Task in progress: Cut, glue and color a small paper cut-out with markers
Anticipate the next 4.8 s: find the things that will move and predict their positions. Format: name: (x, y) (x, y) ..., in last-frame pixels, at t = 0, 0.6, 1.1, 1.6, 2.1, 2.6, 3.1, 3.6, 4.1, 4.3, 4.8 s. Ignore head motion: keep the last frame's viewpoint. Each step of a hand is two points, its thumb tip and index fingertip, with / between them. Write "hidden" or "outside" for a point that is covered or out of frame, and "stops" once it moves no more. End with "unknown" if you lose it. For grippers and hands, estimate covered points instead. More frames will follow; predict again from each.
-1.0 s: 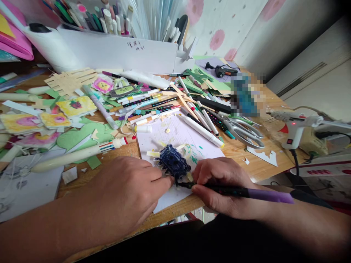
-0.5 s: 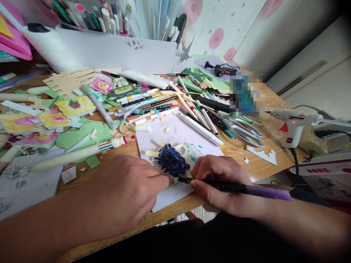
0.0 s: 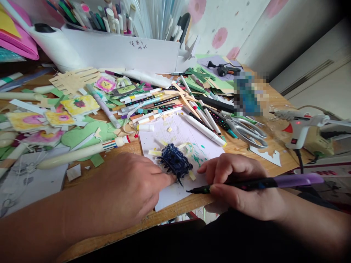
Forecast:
black and purple marker pen: (256, 184) (245, 189) (240, 189) (244, 192) (243, 189) (244, 187) (242, 185) (242, 190) (248, 180) (240, 195) (246, 187)
right hand: (208, 189)/(225, 197) (198, 187)/(210, 187) (196, 188)/(209, 190) (197, 196)/(210, 197) (198, 192)/(213, 196) (198, 185)/(212, 190) (197, 183)/(211, 189) (200, 187)/(213, 193) (202, 178)/(215, 186) (198, 189)/(213, 195) (200, 183)/(215, 190)

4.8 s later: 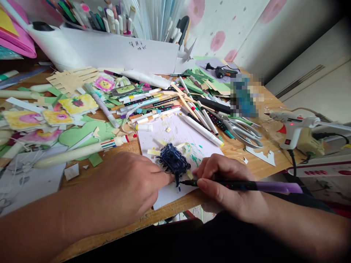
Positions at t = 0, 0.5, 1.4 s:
black and purple marker pen: (241, 186) (247, 198) (242, 188)
right hand: (197, 182)/(212, 188) (199, 195)/(218, 203) (198, 185)/(212, 193)

